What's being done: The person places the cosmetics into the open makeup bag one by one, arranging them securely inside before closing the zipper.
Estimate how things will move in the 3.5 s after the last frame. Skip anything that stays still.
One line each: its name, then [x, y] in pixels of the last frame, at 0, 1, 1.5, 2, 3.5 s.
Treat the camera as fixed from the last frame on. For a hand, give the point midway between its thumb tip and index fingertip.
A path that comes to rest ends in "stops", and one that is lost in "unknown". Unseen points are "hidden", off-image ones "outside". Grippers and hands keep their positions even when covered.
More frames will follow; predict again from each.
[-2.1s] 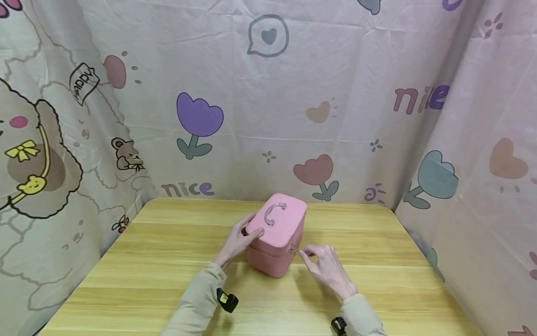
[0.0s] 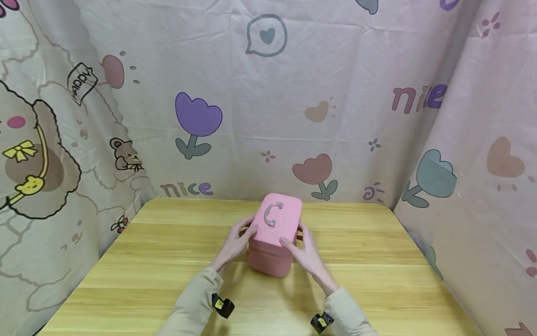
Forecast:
left hand: [250, 223] [248, 210] [248, 209] [246, 210] [238, 221]
right hand: [285, 232] [291, 228] [287, 230] [289, 231] [306, 231]

